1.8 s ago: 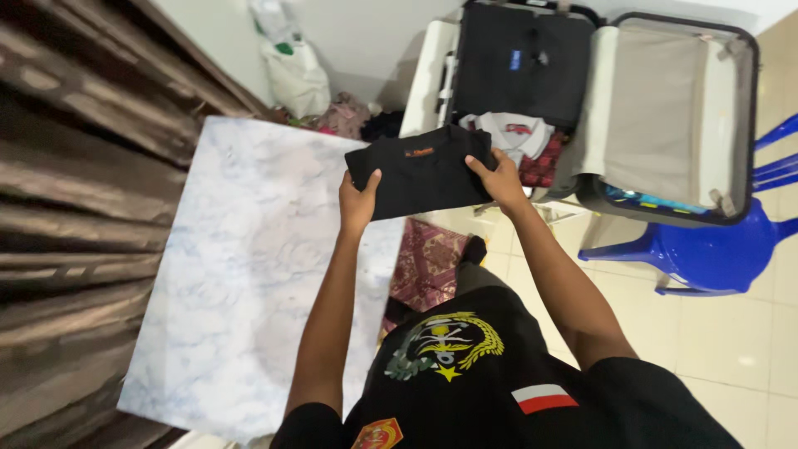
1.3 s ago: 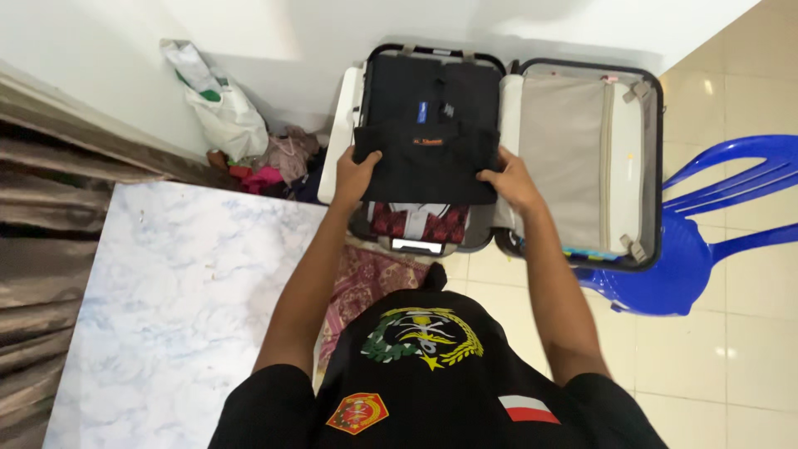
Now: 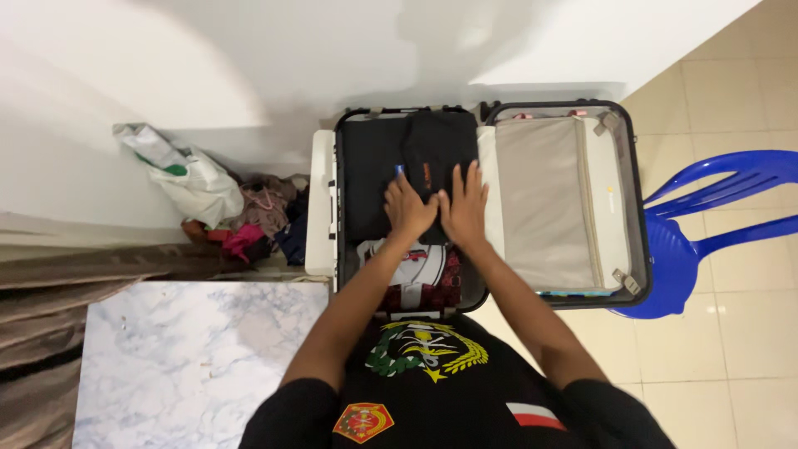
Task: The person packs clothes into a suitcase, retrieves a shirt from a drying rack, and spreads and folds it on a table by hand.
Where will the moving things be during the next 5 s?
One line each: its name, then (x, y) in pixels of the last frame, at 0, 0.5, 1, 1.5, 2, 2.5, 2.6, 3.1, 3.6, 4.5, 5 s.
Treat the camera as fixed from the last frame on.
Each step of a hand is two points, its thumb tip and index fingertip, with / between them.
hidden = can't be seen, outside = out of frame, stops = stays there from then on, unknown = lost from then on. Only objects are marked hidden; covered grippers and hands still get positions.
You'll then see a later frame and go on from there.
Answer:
left hand: (438, 198)/(404, 172) (463, 155)/(466, 131) (464, 159)/(462, 132) (459, 174)/(453, 143) (446, 190)/(429, 156) (444, 209)/(427, 171) (444, 208)/(426, 171) (443, 237)/(425, 176) (443, 238)/(425, 175) (431, 251)/(420, 243) (428, 267)/(418, 255)
right hand: (440, 193)/(459, 165) (434, 208)/(454, 182) (434, 207)/(455, 181) (438, 225)/(459, 200) (437, 229)/(457, 203) (445, 238)/(460, 218) (443, 237)/(458, 217) (440, 249)/(457, 234) (438, 245)/(454, 229) (441, 254)/(452, 249) (444, 259)/(452, 248)

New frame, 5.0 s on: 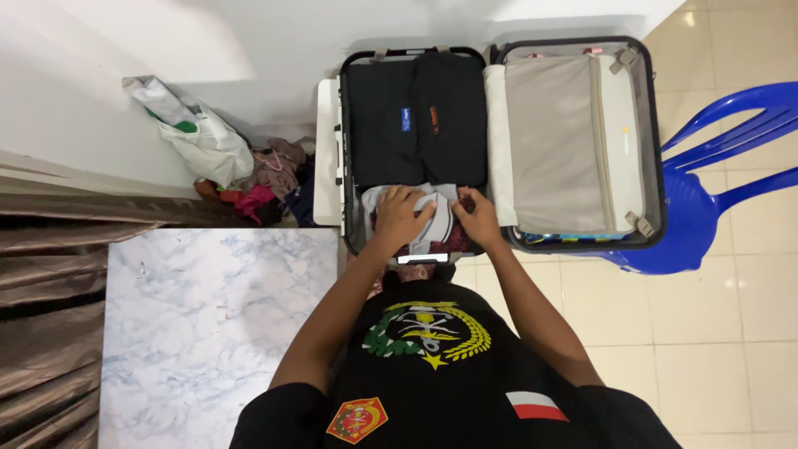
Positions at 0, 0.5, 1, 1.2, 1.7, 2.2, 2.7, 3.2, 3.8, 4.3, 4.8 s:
left hand: (434, 205)/(425, 194) (428, 193)/(426, 179) (426, 196)/(423, 185) (427, 197)/(425, 185) (428, 137)/(424, 132) (444, 89)/(438, 65) (442, 84)/(433, 65) (444, 85)/(436, 64) (438, 91)/(432, 67) (442, 86)/(432, 66) (447, 85)/(431, 64)
right hand: (452, 202)/(459, 193) (440, 187)/(441, 178) (431, 191)/(430, 187) (430, 188)/(432, 190) (453, 141)/(451, 136) (451, 92)/(456, 73) (448, 84)/(455, 63) (450, 88)/(471, 68) (443, 88)/(468, 67) (448, 106)/(471, 84) (451, 112)/(474, 94)

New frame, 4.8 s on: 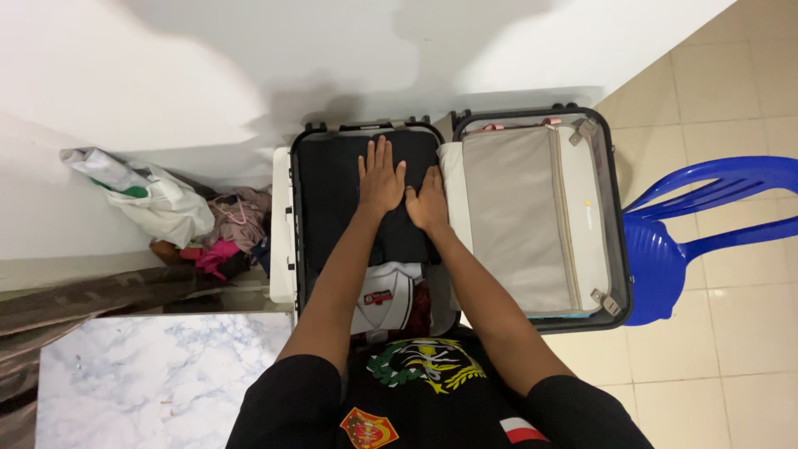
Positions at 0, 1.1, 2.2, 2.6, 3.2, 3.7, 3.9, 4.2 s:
left hand: (403, 163)/(386, 140) (408, 201)/(391, 175) (368, 221)/(343, 192) (370, 223)/(345, 195) (367, 201)/(342, 184) (362, 201)/(329, 189) (359, 202)/(324, 188) (360, 203)/(323, 183)
right hand: (409, 188)/(433, 167) (408, 249)/(434, 226) (364, 169)/(378, 139) (365, 169)/(378, 135) (375, 195)/(376, 172) (377, 195)/(379, 171) (380, 196)/(381, 174) (374, 197)/(376, 177)

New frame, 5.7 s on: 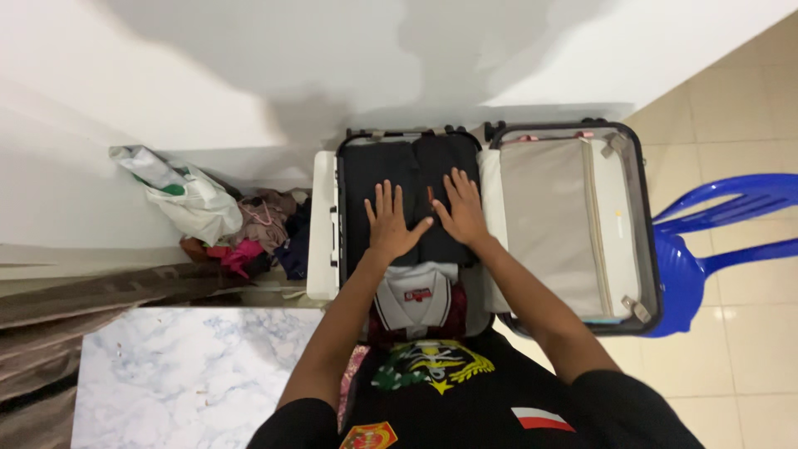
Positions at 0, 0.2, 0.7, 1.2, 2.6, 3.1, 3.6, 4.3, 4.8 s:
left hand: (430, 218)/(398, 183) (440, 262)/(414, 209) (436, 263)/(409, 209) (414, 280)/(398, 258) (421, 292)/(406, 267) (334, 355)/(317, 348) outside outside outside
right hand: (436, 203)/(447, 177) (442, 240)/(466, 213) (446, 264)/(470, 242) (434, 291)/(444, 271) (408, 245)/(418, 209) (357, 324)/(345, 304) outside outside outside

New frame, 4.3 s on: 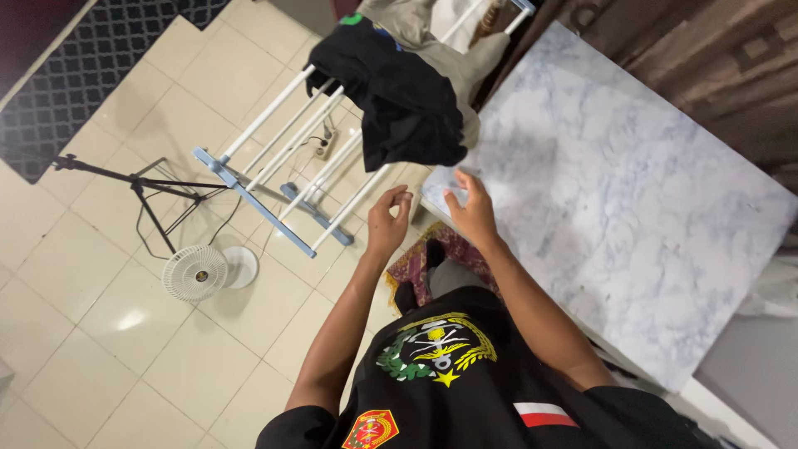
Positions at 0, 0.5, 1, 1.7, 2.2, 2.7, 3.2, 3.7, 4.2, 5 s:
black T-shirt with blue and green print: (393, 96) (393, 96) (393, 105) (387, 102) (456, 175) (539, 232) (645, 216) (704, 166) (643, 184) (657, 201)
left hand: (408, 195)/(404, 185) (393, 121)/(380, 109) (398, 122)/(364, 87) (413, 121)/(420, 105) (451, 205)/(453, 147) (544, 214)/(560, 198) (682, 172)/(683, 162) (740, 86)/(732, 79) (740, 154)/(738, 138) (743, 132)/(727, 87)
right hand: (445, 193)/(455, 173) (412, 110)/(426, 65) (450, 75)/(450, 72) (465, 154)/(480, 107) (522, 210)/(520, 197) (563, 240)/(585, 217) (721, 252)/(767, 236) outside (777, 201)/(783, 176) outside

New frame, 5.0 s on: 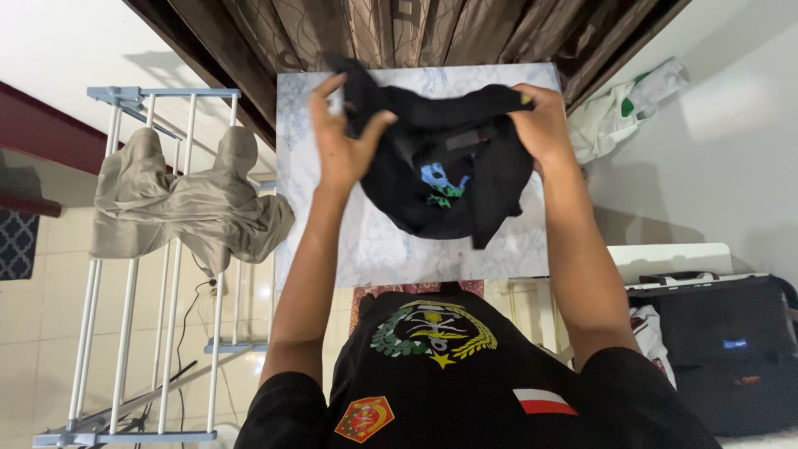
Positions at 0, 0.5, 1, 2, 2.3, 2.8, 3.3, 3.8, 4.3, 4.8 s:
black T-shirt with blue and green print: (439, 160) (433, 162) (435, 169) (402, 161) (419, 139) (454, 166) (454, 167) (450, 184) (433, 225) (430, 224)
left hand: (393, 113)/(353, 93) (417, 118)/(416, 115) (408, 127)/(420, 127) (323, 206)/(323, 198) (316, 159)/(303, 146) (350, 232)/(349, 237) (378, 228)/(365, 196) (376, 281)/(356, 252) (346, 310)/(333, 308) (369, 270)/(356, 252)
right hand: (501, 109)/(496, 102) (448, 199)/(474, 134) (483, 159)/(480, 152) (437, 218)/(442, 202) (518, 117)/(519, 101) (506, 226)/(513, 207) (408, 237)/(433, 209) (399, 275)/(427, 234) (387, 323)/(406, 287) (409, 269)/(423, 250)

